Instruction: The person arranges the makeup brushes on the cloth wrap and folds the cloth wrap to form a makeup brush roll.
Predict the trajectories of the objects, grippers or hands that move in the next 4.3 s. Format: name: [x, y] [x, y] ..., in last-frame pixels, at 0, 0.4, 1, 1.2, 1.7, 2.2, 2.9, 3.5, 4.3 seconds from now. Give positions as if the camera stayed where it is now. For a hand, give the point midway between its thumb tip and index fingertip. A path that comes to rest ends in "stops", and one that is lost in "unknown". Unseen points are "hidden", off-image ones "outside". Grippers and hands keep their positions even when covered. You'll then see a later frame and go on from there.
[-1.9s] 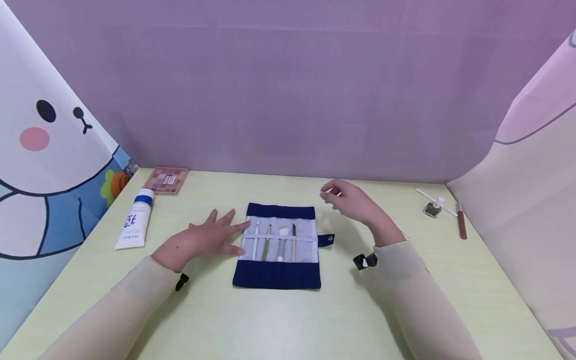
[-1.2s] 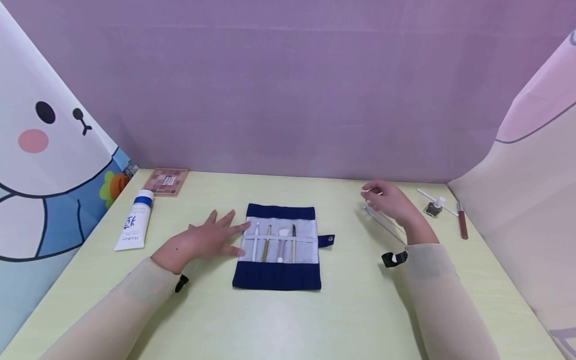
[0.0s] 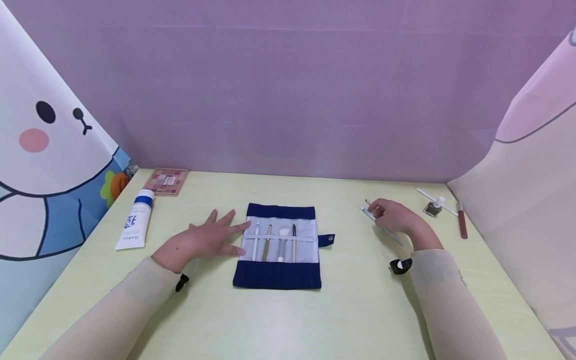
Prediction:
white makeup brush: [383, 226] [381, 224] [376, 222] [371, 218] [352, 213] [332, 201] [307, 204] [302, 211] [302, 226]
right hand: [371, 216] [370, 216] [366, 211] [362, 209] [346, 201] [330, 191] [307, 195] [302, 200] [299, 210]

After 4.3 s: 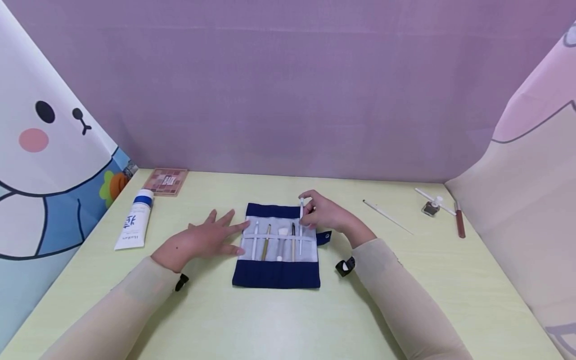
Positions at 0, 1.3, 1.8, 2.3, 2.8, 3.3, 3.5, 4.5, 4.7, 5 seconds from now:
white makeup brush: [301, 226] [300, 242] stops
thin white dark-tipped makeup brush: [386, 217] [386, 217] [386, 217] [386, 217] [386, 217] [386, 217] [386, 217] [370, 214] [362, 212] [349, 207]
right hand: [298, 210] [297, 216] [314, 201] [347, 184] [366, 186] [371, 200] [372, 205] [359, 201] [351, 196] [342, 190]

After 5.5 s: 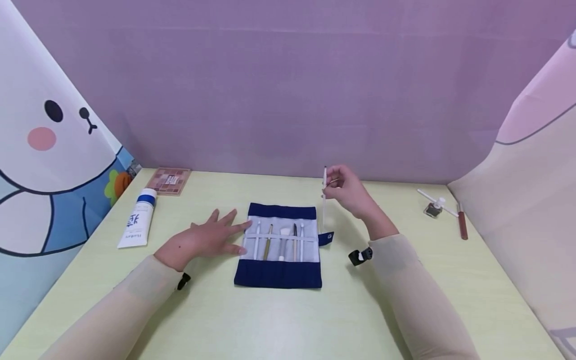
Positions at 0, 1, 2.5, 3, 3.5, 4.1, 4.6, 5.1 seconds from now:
navy cloth brush wrap: [281, 246] [281, 246] [281, 246] [278, 248] [279, 246] [277, 239] [278, 231] [274, 231]
white makeup brush: [302, 243] [302, 243] [302, 243] [300, 243] [299, 240] [292, 230] [287, 221] [283, 218]
thin white dark-tipped makeup brush: [324, 196] [311, 220] [309, 241] [308, 241] [307, 238] [299, 226] [292, 215] [286, 212]
right hand: [324, 184] [308, 202] [311, 215] [309, 218] [306, 208] [284, 227] [273, 263] [274, 267]

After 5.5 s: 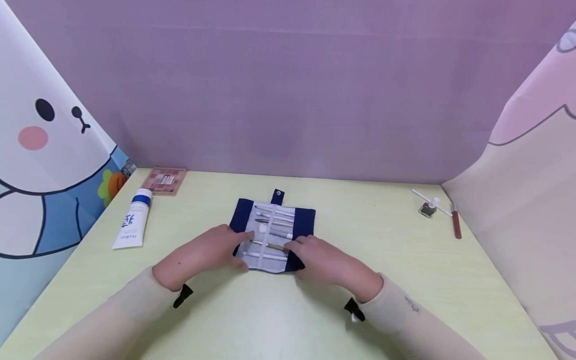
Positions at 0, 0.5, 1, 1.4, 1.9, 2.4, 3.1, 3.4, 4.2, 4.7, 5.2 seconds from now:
thin white dark-tipped makeup brush: [275, 212] [273, 213] [273, 213] [274, 217] [275, 218] [273, 216] [274, 216] [274, 217] [274, 217] [274, 217] [276, 234]
left hand: [248, 253] [240, 268] [239, 267] [238, 254] [240, 232] [242, 228] [243, 233] [253, 239] [255, 249] [252, 247] [253, 255]
right hand: [288, 262] [304, 261] [304, 258] [306, 249] [305, 228] [302, 222] [301, 225] [298, 219] [299, 241] [300, 239] [302, 249]

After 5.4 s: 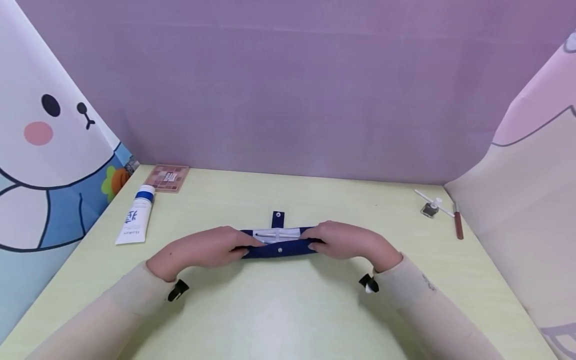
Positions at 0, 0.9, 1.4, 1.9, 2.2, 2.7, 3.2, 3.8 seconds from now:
left hand: [253, 250] [256, 232] [270, 240] [269, 228] [268, 235] [268, 239] [269, 240] unknown
right hand: [303, 245] [298, 227] [288, 222] [289, 227] [287, 234] [283, 240] [281, 243] unknown

